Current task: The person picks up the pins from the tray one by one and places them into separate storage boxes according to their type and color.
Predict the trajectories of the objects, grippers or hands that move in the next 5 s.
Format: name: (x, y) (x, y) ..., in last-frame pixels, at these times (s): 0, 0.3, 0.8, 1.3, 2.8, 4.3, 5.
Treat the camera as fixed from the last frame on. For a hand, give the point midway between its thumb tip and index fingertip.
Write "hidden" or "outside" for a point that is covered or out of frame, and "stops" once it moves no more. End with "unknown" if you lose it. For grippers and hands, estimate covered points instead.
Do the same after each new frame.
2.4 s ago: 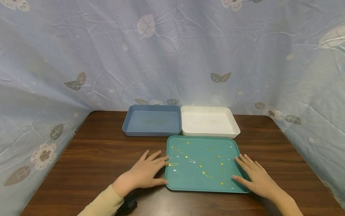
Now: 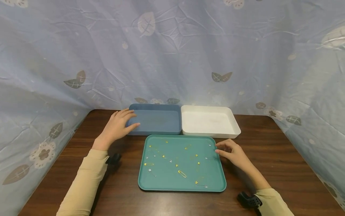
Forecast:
silver safety pin: (209, 158) (209, 158) (209, 158) (209, 158) (193, 139) (170, 109) (167, 115)
right hand: (215, 148) (213, 152) (211, 158) (212, 159) (195, 138) (173, 111) (173, 107)

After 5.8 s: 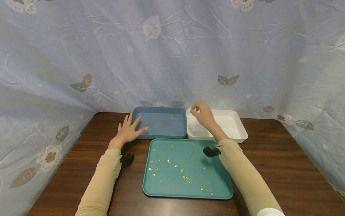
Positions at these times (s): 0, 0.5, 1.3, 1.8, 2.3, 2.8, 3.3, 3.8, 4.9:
silver safety pin: (215, 149) (215, 149) (215, 149) (215, 149) (215, 148) (213, 148) (212, 146) (206, 140) (184, 125)
right hand: (191, 111) (204, 118) (216, 136) (216, 144) (215, 149) (215, 150) (214, 148) (208, 141) (187, 125)

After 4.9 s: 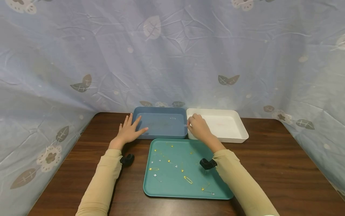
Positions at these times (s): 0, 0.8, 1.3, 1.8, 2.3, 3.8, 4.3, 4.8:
silver safety pin: (185, 125) (173, 119) (172, 121) (172, 127) stops
right hand: (188, 125) (176, 116) (174, 116) (176, 117) (180, 119) (182, 140) (177, 151) (174, 162)

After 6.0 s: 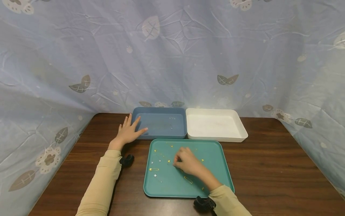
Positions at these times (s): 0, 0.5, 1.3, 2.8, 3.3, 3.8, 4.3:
silver safety pin: (174, 165) (170, 158) (165, 138) (161, 115) (168, 119) stops
right hand: (174, 164) (171, 158) (166, 137) (160, 115) (160, 114) (161, 114) (163, 119)

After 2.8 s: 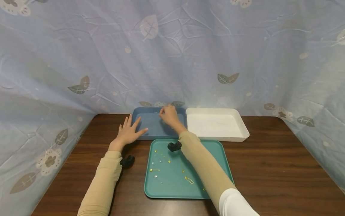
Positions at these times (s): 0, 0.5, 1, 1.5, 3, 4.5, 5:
silver safety pin: (160, 116) (167, 120) stops
silver safety pin: (161, 162) (161, 162) (161, 162) (161, 162) (161, 162) (158, 160) (159, 153)
right hand: (160, 115) (161, 114) (161, 114) (163, 119) (158, 150) (162, 159) (163, 153)

